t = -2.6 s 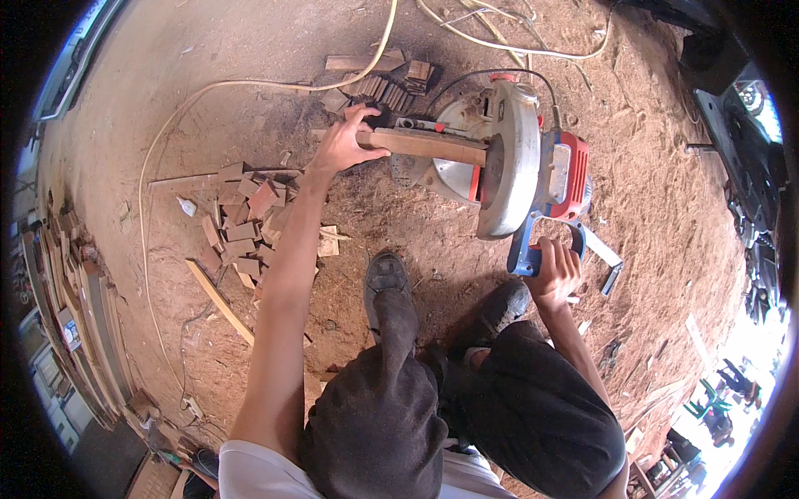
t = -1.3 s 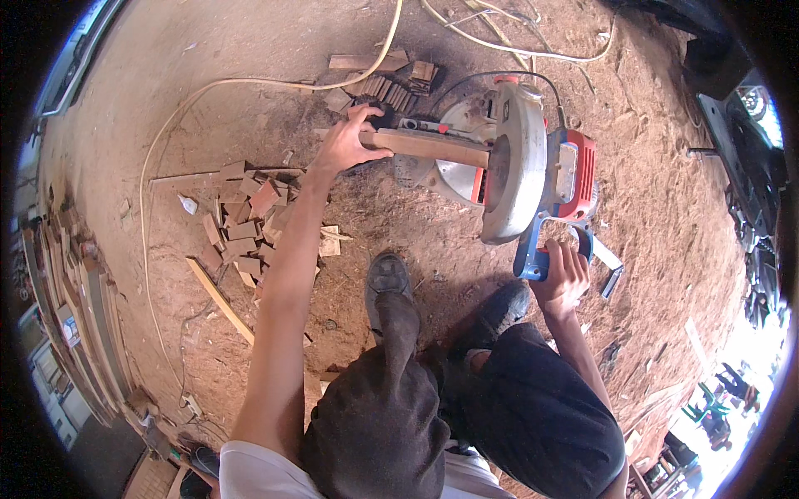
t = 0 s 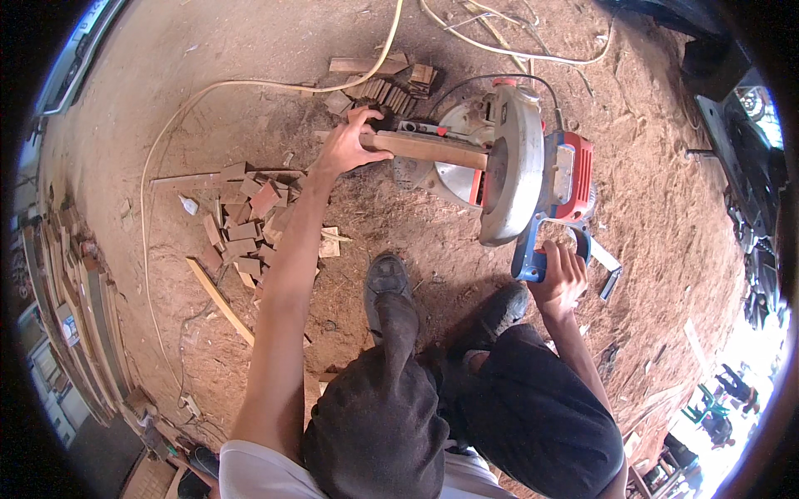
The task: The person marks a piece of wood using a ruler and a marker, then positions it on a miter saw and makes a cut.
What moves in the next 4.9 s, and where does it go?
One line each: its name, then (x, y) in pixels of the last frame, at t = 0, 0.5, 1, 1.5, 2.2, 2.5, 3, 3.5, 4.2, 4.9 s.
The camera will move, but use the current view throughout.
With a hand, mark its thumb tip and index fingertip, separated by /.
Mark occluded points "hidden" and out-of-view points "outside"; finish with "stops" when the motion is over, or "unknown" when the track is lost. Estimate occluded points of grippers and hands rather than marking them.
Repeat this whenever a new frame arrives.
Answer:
right hand: (532, 262)/(547, 245) (532, 259)/(544, 245) (534, 258)/(544, 249) (523, 258)/(541, 249) (529, 260)/(541, 245) (522, 257)/(540, 246) (528, 259)/(538, 244) (523, 255)/(535, 245) (541, 256)/(551, 245) (559, 251)/(571, 237)

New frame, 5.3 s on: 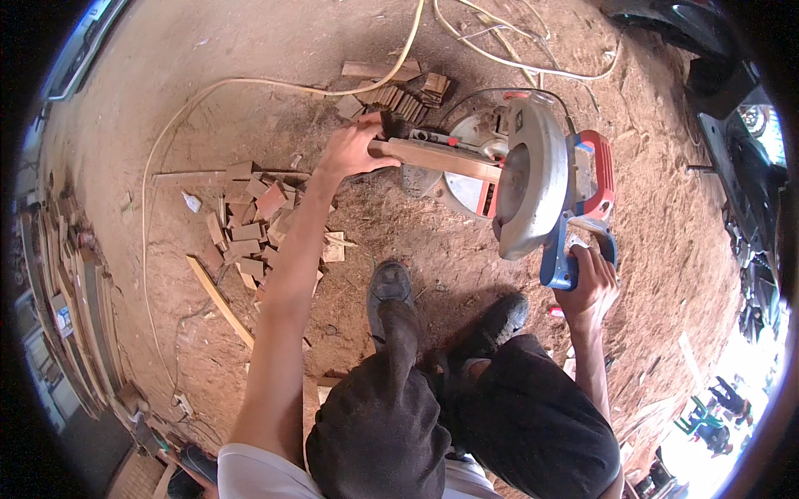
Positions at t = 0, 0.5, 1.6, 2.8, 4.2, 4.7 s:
left hand: (398, 166)/(378, 133) (401, 171)/(378, 152) (407, 168)/(389, 137) stops
right hand: (561, 262)/(573, 251) (560, 263)/(573, 251) (553, 266)/(564, 254) (546, 271)/(556, 258) (534, 265)/(554, 258) (542, 271)/(553, 256)

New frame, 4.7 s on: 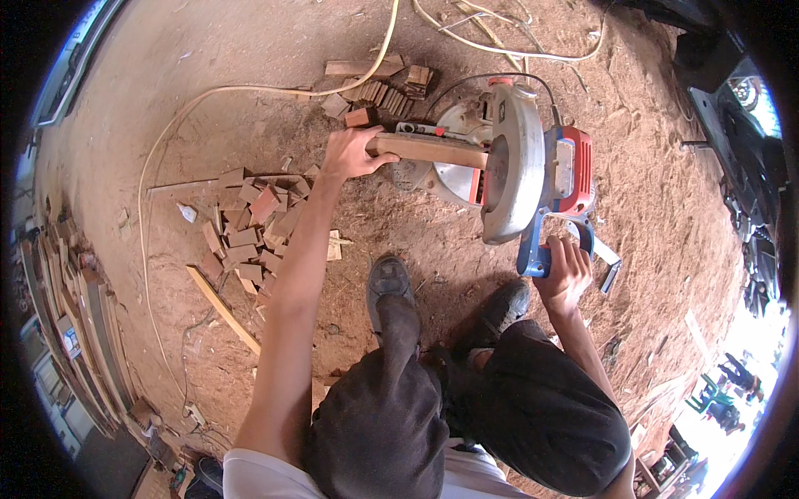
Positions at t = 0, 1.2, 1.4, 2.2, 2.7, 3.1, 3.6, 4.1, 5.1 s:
right hand: (539, 255)/(549, 240) (534, 253)/(544, 243) (533, 256)/(542, 241) (530, 254)/(541, 246) (524, 251)/(542, 243) (525, 251)/(541, 245) (526, 250)/(541, 244) (532, 250)/(540, 244) (534, 251)/(539, 242)

